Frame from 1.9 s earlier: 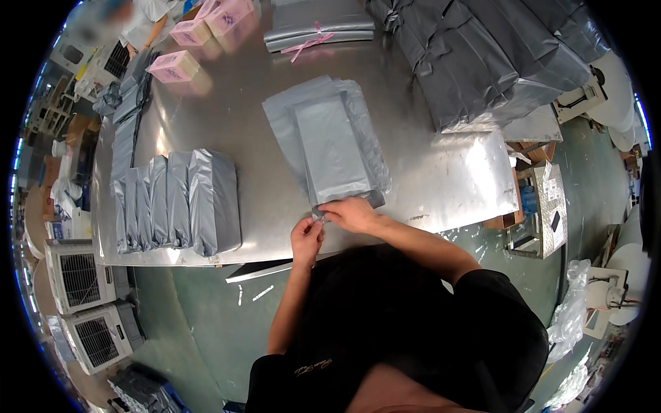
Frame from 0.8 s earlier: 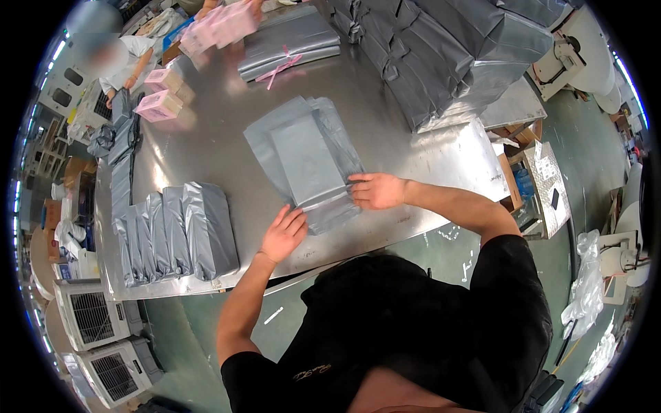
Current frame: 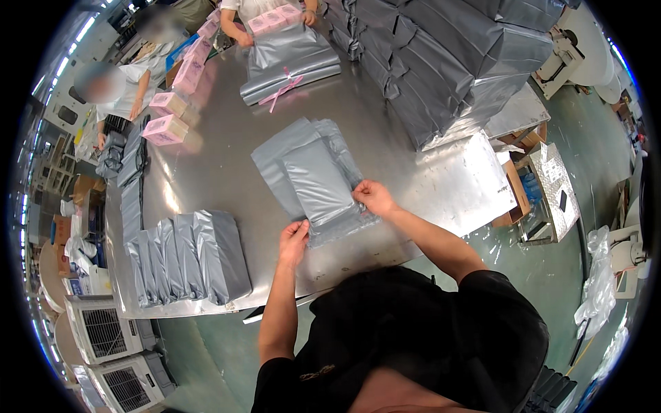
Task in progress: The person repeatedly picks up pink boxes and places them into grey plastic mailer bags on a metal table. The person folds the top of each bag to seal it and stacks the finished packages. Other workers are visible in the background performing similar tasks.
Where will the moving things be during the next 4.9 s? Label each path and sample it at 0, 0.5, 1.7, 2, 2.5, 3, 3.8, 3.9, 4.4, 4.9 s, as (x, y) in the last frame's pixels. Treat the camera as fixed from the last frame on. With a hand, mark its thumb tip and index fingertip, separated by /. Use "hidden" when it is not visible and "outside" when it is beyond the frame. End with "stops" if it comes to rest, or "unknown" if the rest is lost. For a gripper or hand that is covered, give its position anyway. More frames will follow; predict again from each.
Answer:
grey plastic mailer bag: (317, 181) (319, 184) (234, 242) stops
grey plastic mailer bag: hidden hidden (302, 178) (302, 178) (302, 178) (302, 178) (307, 165) (305, 167) (301, 160) (310, 168)
pink floral box: (165, 130) (165, 130) (161, 125) (166, 125) (186, 138) (374, 182) (352, 234) (350, 236) (339, 241) (339, 241)
left hand: (306, 221)/(310, 225) (305, 217)/(312, 212) (183, 138)/(176, 128) (180, 130)/(176, 130) (165, 142)/(165, 145) (353, 251)/(349, 244) (314, 219)/(308, 205) (312, 220)/(308, 211) (299, 205)/(299, 204) (307, 222)/(292, 211)
right hand: (353, 195)/(356, 195) (356, 197)/(352, 180) (381, 182)/(382, 166) (381, 185)/(383, 169) (377, 177)/(380, 164) (396, 211)/(385, 198) (374, 252)/(371, 220) (372, 254)/(367, 222) (350, 187)/(348, 176) (355, 201)/(353, 195)

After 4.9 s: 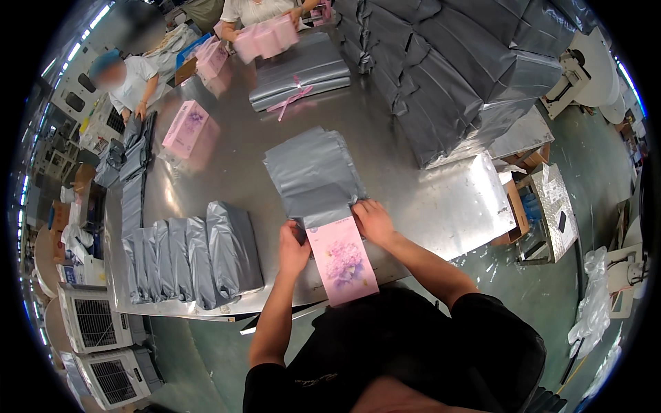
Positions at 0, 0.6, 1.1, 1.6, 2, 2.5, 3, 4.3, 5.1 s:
grey plastic mailer bag: (314, 181) (319, 199) (313, 211) (313, 211) (316, 215) (311, 207) (308, 208) (347, 236) (402, 204)
left hand: (307, 235)/(293, 222) (318, 270)/(314, 270) (318, 272)/(314, 273) (316, 279)/(318, 277) (298, 283)/(299, 274) (306, 272)/(307, 266) (301, 253)/(304, 258) (347, 321)/(349, 316) (371, 306)/(369, 291)
right hand: (357, 217)/(354, 210) (371, 252)/(371, 246) (330, 262)/(330, 258) (321, 281)/(321, 277) (453, 284)/(442, 278) (365, 243)/(362, 240) (346, 220)/(345, 218) (395, 283)/(368, 248) (431, 252)/(398, 216)

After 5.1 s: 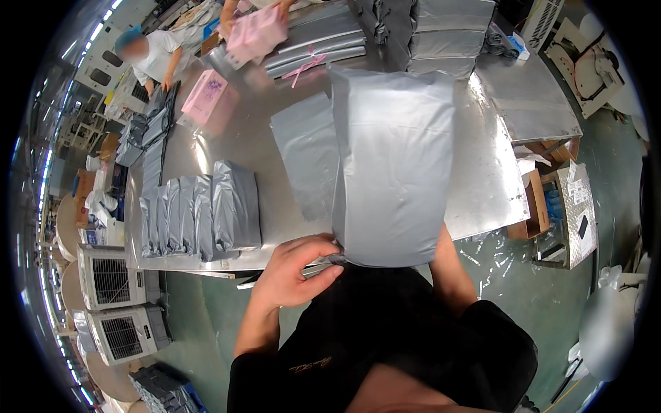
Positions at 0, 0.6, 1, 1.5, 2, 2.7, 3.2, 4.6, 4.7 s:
grey plastic mailer bag: (391, 168) (405, 192) (423, 173) (433, 185) (415, 174) (259, 200) (213, 196) (229, 192) (229, 192)
pink floral box: (205, 96) (205, 96) (205, 96) (205, 96) (205, 96) (205, 96) (205, 96) (336, 207) (338, 213)
left hand: (337, 269)/(337, 253) (355, 299)/(377, 291) (384, 291)/(382, 261) (357, 293)/(390, 279) (385, 296)/(373, 268) (294, 252)/(300, 247) (218, 251)/(220, 262) (275, 209)/(285, 162) (279, 211)/(290, 166)
right hand: (419, 224)/(391, 183) (432, 238)/(405, 207) (412, 215)/(384, 192) (425, 227)/(396, 207) (415, 219)/(389, 201) (309, 238)/(316, 199) (262, 234)/(274, 203) (394, 186)/(361, 190) (394, 193)/(362, 195)

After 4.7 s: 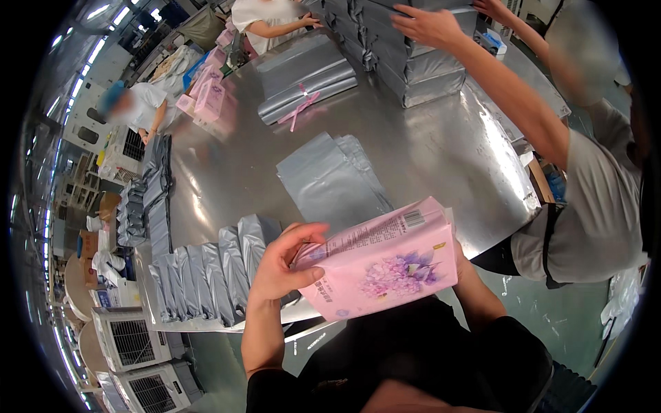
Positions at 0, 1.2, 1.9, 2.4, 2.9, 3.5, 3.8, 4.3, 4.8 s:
grey plastic mailer bag: (325, 182) (334, 198) (324, 177) (318, 177) (328, 184) (338, 199) (340, 208) (333, 202) (335, 207)
pink floral box: (376, 261) (440, 263) (362, 259) (368, 254) (368, 254) (368, 254) hidden hidden hidden
left hand: (324, 277)/(325, 228) (334, 246)/(327, 231) (318, 227)/(318, 225) (312, 227)/(309, 226) (329, 235)/(323, 228) (338, 261)/(334, 255) (347, 266)/(344, 260) (350, 272)/(349, 265) (352, 277)/(352, 269)
right hand: (425, 229)/(393, 237) (463, 245)/(436, 246) (372, 246)/(368, 223) (355, 198)/(354, 193) (370, 214)/(370, 210) (380, 243)/(381, 238) (379, 273)/(382, 267) (347, 261)/(348, 255) (372, 280)/(376, 276)

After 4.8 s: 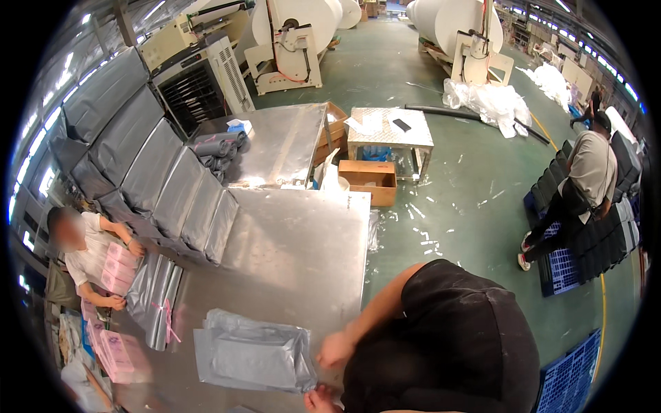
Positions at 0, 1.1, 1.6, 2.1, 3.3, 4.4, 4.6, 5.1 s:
grey plastic mailer bag: (257, 359) (246, 368) (245, 368) (259, 382) outside outside outside hidden
left hand: (320, 384)/(315, 379) (314, 393)/(306, 382) (286, 398)/(289, 395) (291, 397)/(290, 388) outside unknown
right hand: (331, 371)/(330, 366) (316, 313)/(302, 325) (282, 333)/(283, 334) (278, 357)/(267, 346) (273, 377)/(277, 378) outside outside outside

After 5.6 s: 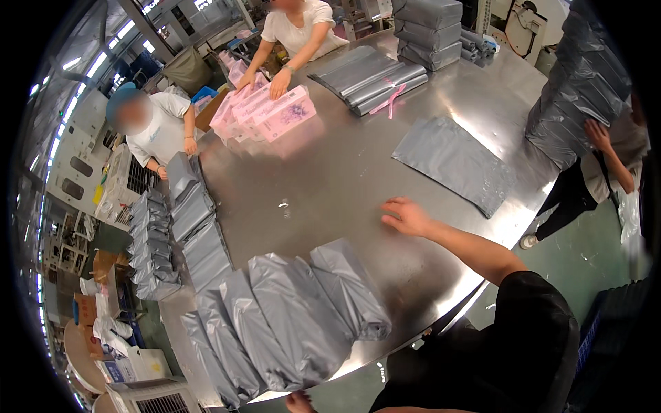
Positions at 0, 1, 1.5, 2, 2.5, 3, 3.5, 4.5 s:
pink floral box: (286, 114) (319, 111) (342, 165) (400, 222) (444, 199) (512, 159) (495, 134) (490, 215)
flat grey plastic mailer bags: (454, 163) (454, 163) (454, 163) (454, 163) (454, 163) (454, 163) (460, 161) (430, 166)
left hand: (314, 390)/(316, 389) (414, 252)/(391, 246) (377, 257)/(361, 254) (385, 239)/(385, 227) (457, 210)/(443, 199) (481, 197)/(457, 193) (477, 193)/(462, 177) (446, 223)/(444, 218)
right hand: (383, 223)/(381, 211) (329, 136)/(313, 115) (387, 166)/(389, 171) (428, 203)/(414, 207) (488, 178)/(475, 172) (534, 155)/(520, 144) (514, 129)/(501, 119) (514, 207)/(497, 192)

